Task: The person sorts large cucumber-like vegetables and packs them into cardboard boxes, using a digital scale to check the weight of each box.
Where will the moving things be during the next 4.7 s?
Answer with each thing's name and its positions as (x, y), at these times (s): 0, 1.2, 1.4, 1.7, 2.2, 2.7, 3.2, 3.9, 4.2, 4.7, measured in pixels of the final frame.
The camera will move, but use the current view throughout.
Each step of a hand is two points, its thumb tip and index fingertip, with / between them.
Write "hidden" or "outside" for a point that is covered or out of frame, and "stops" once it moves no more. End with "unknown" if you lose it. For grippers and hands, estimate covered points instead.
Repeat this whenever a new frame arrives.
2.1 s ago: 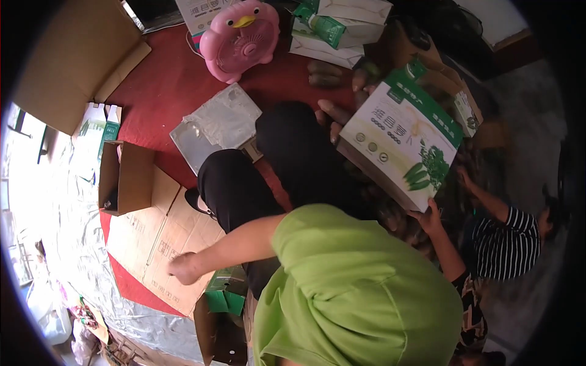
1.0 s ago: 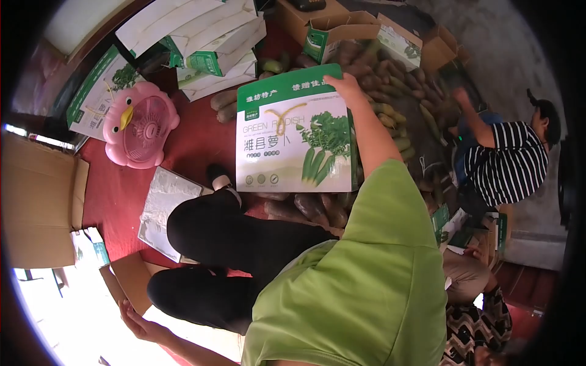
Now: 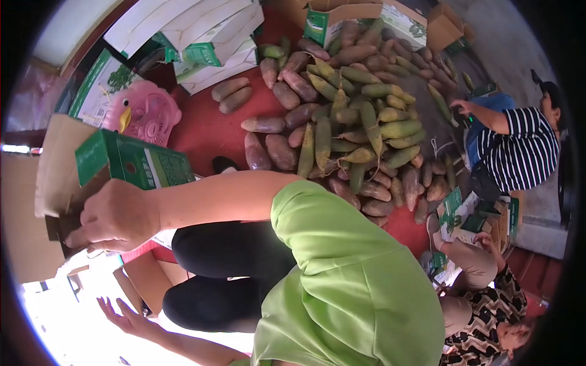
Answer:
green and white radish gift box: (119, 169) (142, 221) (144, 216) (149, 218) (148, 217) (151, 217) (151, 217) (151, 219) (141, 225) (143, 235)
green radish with long root: hidden hidden hidden hidden hidden (339, 150) (339, 150) (330, 154) (257, 143) (94, 223)
left hand: (113, 300)/(99, 299) (148, 263)/(144, 246) (147, 259)/(144, 245) (149, 258)/(145, 246) (150, 259)/(145, 245) (150, 255)/(147, 247) (152, 259)/(147, 246) stops
right hand: (95, 250)/(84, 243) (159, 178)/(162, 167) (174, 179)/(176, 167) (246, 145)/(253, 129) (267, 175)/(267, 171) (288, 175)/(288, 170) (320, 148)/(318, 139) (331, 125)/(331, 128) (292, 105)/(288, 107) (63, 223)/(69, 222)

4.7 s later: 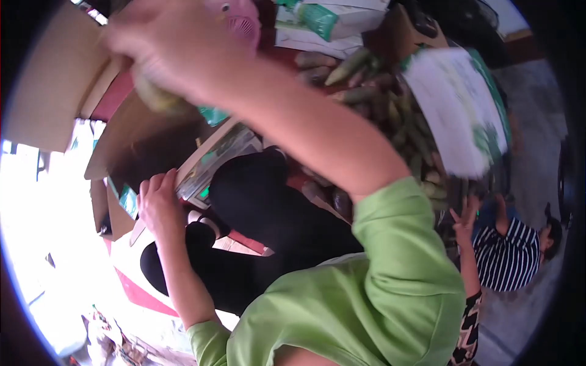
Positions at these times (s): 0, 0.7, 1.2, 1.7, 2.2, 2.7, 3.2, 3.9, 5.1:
green and white radish gift box: (169, 151) (189, 136) (194, 137) (178, 134) (161, 143) (161, 151) (165, 140) (185, 138) (170, 137)
long green radish: (376, 162) (376, 162) (376, 162) (376, 162) (356, 145) (144, 122) hidden hidden hidden
right hand: (111, 55)/(117, 64) (287, 115)/(283, 108) (384, 173)/(385, 171) (367, 166)/(374, 165) (354, 158)/(357, 152) (193, 125)/(177, 90) (151, 158)/(147, 138) (354, 160)/(356, 157) (345, 157)/(355, 144)

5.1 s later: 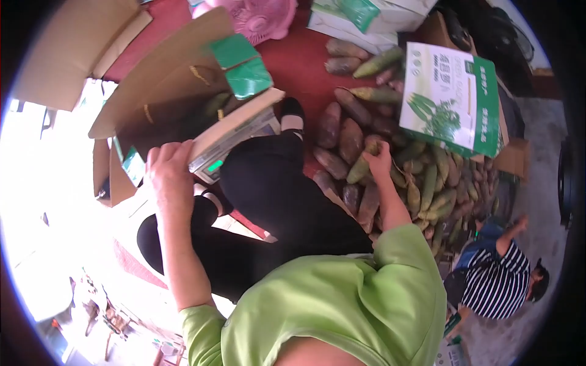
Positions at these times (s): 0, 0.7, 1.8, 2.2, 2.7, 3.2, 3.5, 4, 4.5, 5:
green and white radish gift box: (188, 105) (178, 115) (209, 111) (202, 107) (172, 112) (165, 116) (165, 130) (179, 113) (212, 113) (216, 111)
yellow-green radish: (363, 163) (212, 51) hidden hidden hidden hidden hidden hidden hidden hidden
short yellow-green radish: (413, 197) hidden hidden hidden (414, 186) (255, 68) (163, 99) hidden hidden hidden
right hand: (364, 153)/(376, 142) (219, 60)/(244, 2) (411, 183)/(416, 179) (409, 180)/(413, 177) (423, 168)/(421, 168) (347, 11)/(327, 16) (122, 71)/(129, 66) (197, 109)/(202, 97) (369, 165)/(370, 160) (402, 187)/(404, 174)

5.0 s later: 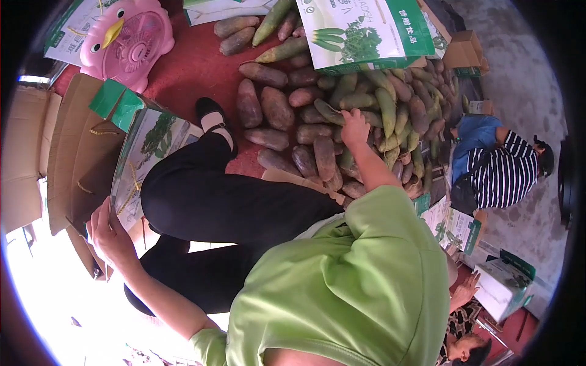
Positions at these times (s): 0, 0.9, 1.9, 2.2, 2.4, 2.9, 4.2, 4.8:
green and white radish gift box: (117, 160) (113, 157) (87, 191) (88, 196) (90, 193) (109, 167) (90, 178) (84, 194)
long brownish-green radish: (372, 119) (372, 119) (287, 88) (59, 139) (68, 189) hidden hidden hidden
curved dark green radish: (329, 112) (329, 112) (329, 112) (329, 112) (329, 112) (329, 112) (325, 119) (242, 67)
left hand: (108, 211)/(106, 199) (107, 211)/(106, 199) (108, 218)/(105, 206) (108, 220)/(105, 208) (108, 218)/(106, 205) (107, 213)/(105, 200) (107, 219)/(102, 207) (106, 232)/(101, 229)
right hand: (348, 127)/(344, 113) (346, 111)/(344, 113) (356, 63)/(341, 63) (113, 13)/(89, 44) (60, 129)/(65, 125) (267, 127)/(266, 124) (340, 134)/(343, 120) (250, 93)/(243, 65)

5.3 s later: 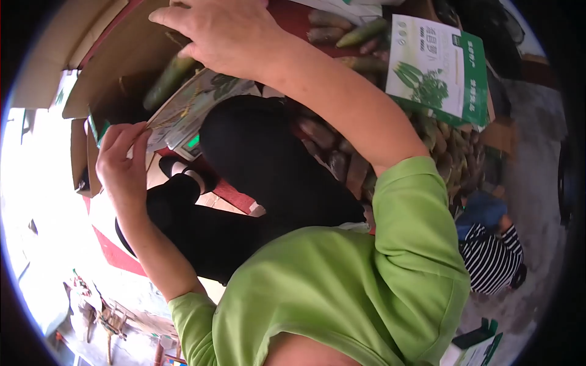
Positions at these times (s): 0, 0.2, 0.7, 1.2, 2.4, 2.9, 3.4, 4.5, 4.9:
green and white radish gift box: (156, 82) (170, 76) (192, 80) (198, 79) (143, 66) (137, 93) (134, 106) (190, 77) (190, 73)
thick yellow-green radish: (387, 167) (387, 167) (387, 167) (387, 167) (376, 143) outside (145, 78) hidden hidden
left hand: (144, 133)/(141, 126) (145, 131)/(143, 124) (145, 122)/(145, 112) (143, 118)/(141, 109) (151, 129)/(148, 118) (143, 128)/(145, 119) (143, 126)/(144, 116) (140, 116)/(141, 104) (142, 115)/(143, 102)
right hand: (187, 32)/(179, 11) (296, 53)/(295, 30) (367, 149)/(368, 144) (389, 171)/(390, 173) (371, 161)/(386, 146) outside (142, 56)/(135, 22) (369, 142)/(367, 143) (406, 138)/(400, 144)

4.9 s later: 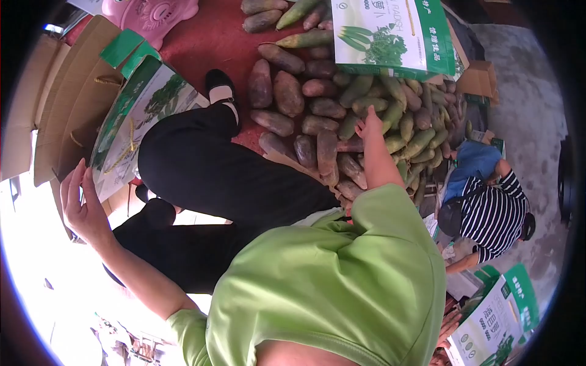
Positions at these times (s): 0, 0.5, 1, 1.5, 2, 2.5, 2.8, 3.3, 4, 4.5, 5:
green and white radish gift box: (112, 119) (90, 142) (81, 177) (71, 169) (73, 161) (91, 153) (104, 131) (108, 122) (89, 160) (81, 192) (76, 186)
long tapered green radish: (369, 105) (367, 110) (348, 124) (280, 73) (85, 104) (102, 114) stops
small green radish: (348, 126) (348, 126) (348, 126) (348, 126) (348, 126) (348, 126) (348, 126) (348, 126) hidden hidden (346, 145)
left hand: (85, 173)/(82, 162) (89, 171)/(81, 165) (85, 179)/(77, 175) (86, 183)/(81, 181) (85, 179)/(78, 174) (82, 178)/(76, 172) (80, 175)/(76, 166) (78, 176)/(75, 165) (76, 173)/(70, 169) (73, 182)/(68, 181) (70, 187)/(68, 187)
right hand: (371, 105)/(367, 112) (364, 105)/(361, 112) (350, 137)/(344, 139) (306, 119)/(293, 93) (73, 96)/(80, 83) (248, 54)/(246, 48) (296, 139)/(296, 134) (342, 134)/(342, 133) (339, 126)/(356, 121) (343, 143)/(340, 148) (355, 152)/(352, 155)

